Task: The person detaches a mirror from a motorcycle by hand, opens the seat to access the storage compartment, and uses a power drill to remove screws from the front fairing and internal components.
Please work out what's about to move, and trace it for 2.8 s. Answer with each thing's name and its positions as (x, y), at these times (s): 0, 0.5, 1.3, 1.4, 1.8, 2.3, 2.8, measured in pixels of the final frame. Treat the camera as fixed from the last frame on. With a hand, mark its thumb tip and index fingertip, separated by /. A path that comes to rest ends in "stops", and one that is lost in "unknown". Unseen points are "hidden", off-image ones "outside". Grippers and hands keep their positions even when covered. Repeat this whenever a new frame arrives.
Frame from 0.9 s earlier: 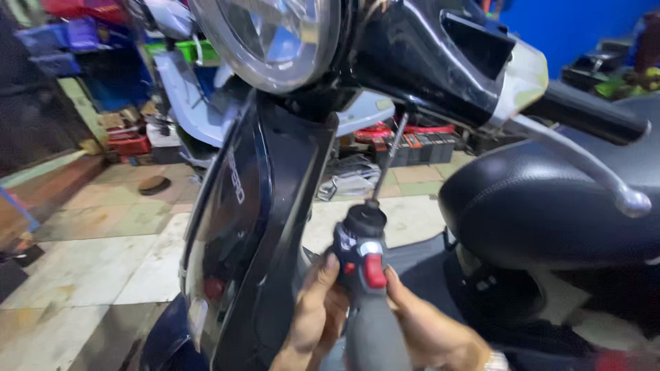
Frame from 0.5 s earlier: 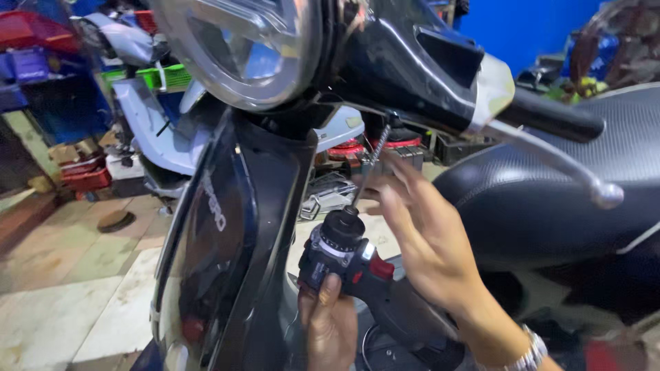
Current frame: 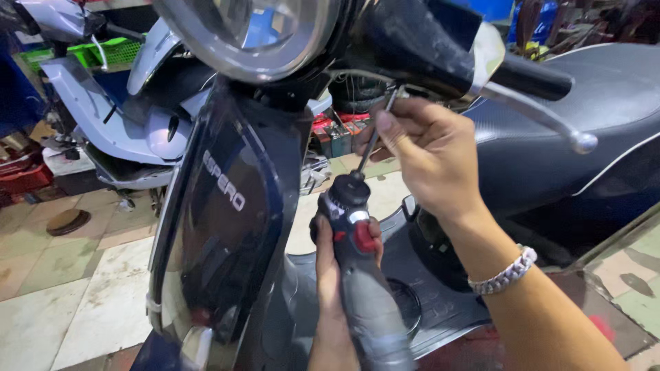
black and grey cordless drill with red trigger: (353, 242) (358, 240) (348, 220) (349, 217) (350, 218) (353, 221) (341, 288)
left hand: (318, 222)/(359, 213) (320, 224)/(361, 218) (339, 235)/(365, 232) (340, 236)/(362, 239) (342, 237)/(363, 241) (342, 241)/(365, 246) (332, 294)/(352, 297)
right hand: (380, 119)/(368, 114) (361, 176)/(349, 167) (374, 132)/(360, 132) (374, 132)/(361, 132) (372, 132)/(360, 125) (373, 128)/(366, 121) (406, 157)/(396, 157)

